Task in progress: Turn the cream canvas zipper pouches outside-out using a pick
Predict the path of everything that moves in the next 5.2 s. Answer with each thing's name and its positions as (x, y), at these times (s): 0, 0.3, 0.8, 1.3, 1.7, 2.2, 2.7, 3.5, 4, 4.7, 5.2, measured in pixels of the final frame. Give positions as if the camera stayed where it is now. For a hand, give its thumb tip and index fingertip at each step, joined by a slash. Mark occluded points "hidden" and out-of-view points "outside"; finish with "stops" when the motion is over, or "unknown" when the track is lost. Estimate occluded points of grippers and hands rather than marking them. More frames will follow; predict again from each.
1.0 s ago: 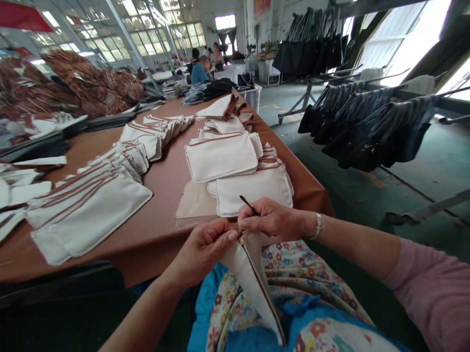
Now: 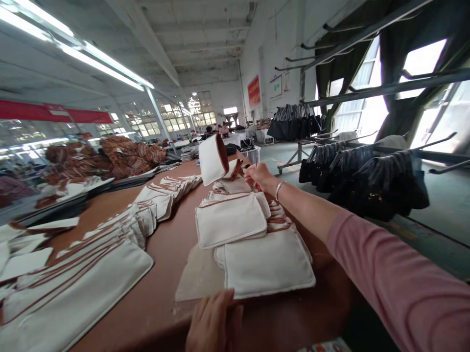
thin dark pick tool: (248, 167) (272, 208) (283, 196) (253, 200) (251, 206) (234, 300) (248, 290) (258, 316) (256, 298) (265, 292) (256, 285)
cream canvas zipper pouch: (213, 158) (225, 174) stops
cream canvas zipper pouch: (231, 220) (231, 220) (233, 220) (222, 248) outside outside outside outside outside outside outside
left hand: (235, 295)/(235, 279) (241, 215)/(238, 202) (247, 203)/(242, 199) (228, 227)/(226, 233) (148, 332)/(150, 351) outside outside (241, 334)/outside (252, 347)/outside outside outside
right hand: (239, 173)/(243, 176) (259, 210)/(260, 209) (273, 196)/(272, 195) (252, 208)/(253, 206) (250, 215)/(253, 208) outside/(211, 338) (243, 332)/(247, 336) (253, 341)/(251, 350) (253, 328)/(258, 345) (259, 337)/(270, 341) unknown

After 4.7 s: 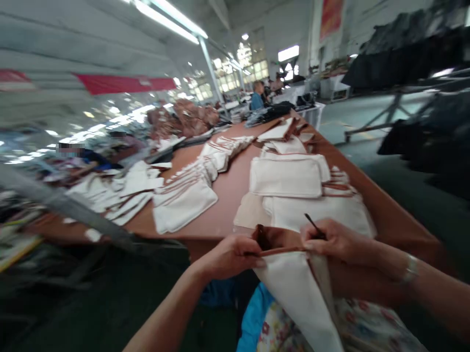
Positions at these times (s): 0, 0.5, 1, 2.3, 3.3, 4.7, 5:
thin dark pick tool: (315, 227) (306, 221) (299, 216) (303, 222) (306, 224) (321, 124) (340, 145)
cream canvas zipper pouch: (300, 291) (277, 271) (274, 280) (297, 305) (297, 307) (272, 127) (275, 132)
left hand: (269, 265)/(261, 270) (255, 314)/(252, 300) (274, 262)/(265, 257) (293, 248)/(292, 257) (301, 251)/(292, 263) (289, 177)/(287, 166) (301, 155)/(297, 153)

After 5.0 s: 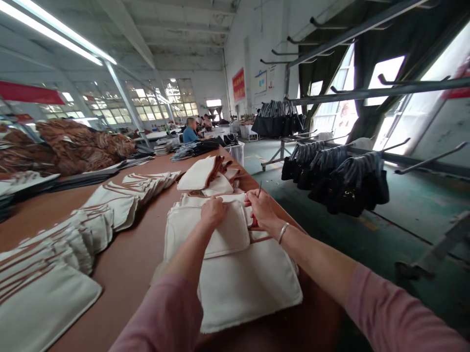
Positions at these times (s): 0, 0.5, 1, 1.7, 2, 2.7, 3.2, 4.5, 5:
thin dark pick tool: (259, 193) (249, 204) outside outside outside outside outside outside outside
cream canvas zipper pouch: (209, 230) (208, 244) hidden outside outside outside outside outside outside
left hand: (228, 204)/(224, 202) (181, 239)/(180, 232) outside outside outside outside outside outside outside
right hand: (249, 193)/(247, 196) (245, 212)/(242, 208) unknown

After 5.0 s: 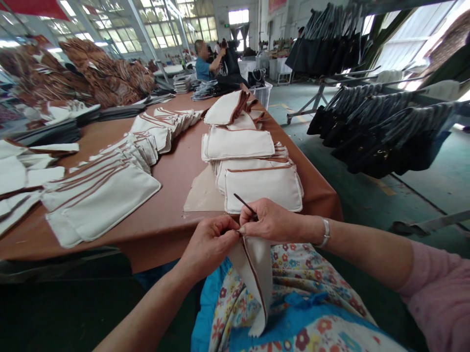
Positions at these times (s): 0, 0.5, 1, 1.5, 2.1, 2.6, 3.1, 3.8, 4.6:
thin dark pick tool: (245, 204) (252, 215) (264, 272) (254, 217) (257, 189) (253, 194) (248, 201) (259, 193) (271, 203)
cream canvas zipper pouch: (253, 274) (253, 271) (254, 270) (257, 267) (268, 232) (264, 249) (260, 270) (263, 257) (261, 262)
left hand: (239, 236)/(239, 241) (235, 214)/(243, 233) (248, 236)/(238, 247) (246, 237)/(241, 246) unknown
right hand: (245, 231)/(247, 232) (249, 228)/(249, 233) (258, 250)/(248, 248) (251, 236)/(257, 239) (252, 207)/(242, 194) unknown

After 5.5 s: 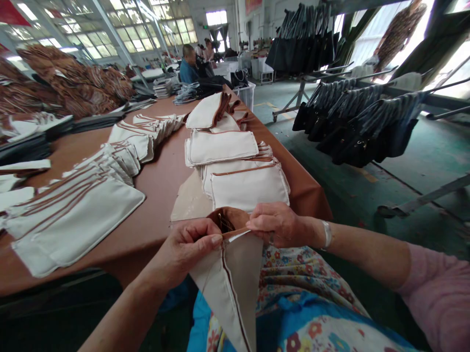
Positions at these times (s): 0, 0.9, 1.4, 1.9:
thin dark pick tool: (266, 233) (252, 215) (234, 234) (227, 220)
cream canvas zipper pouch: (233, 282) (217, 303) (217, 314) (210, 307)
left hand: (222, 238)/(213, 249) (220, 260)/(213, 274) (220, 260)/(208, 273) (220, 255)/(203, 275)
right hand: (255, 235)/(252, 237) (251, 240)/(242, 251) (229, 267)/(245, 257) (227, 239)/(233, 254)

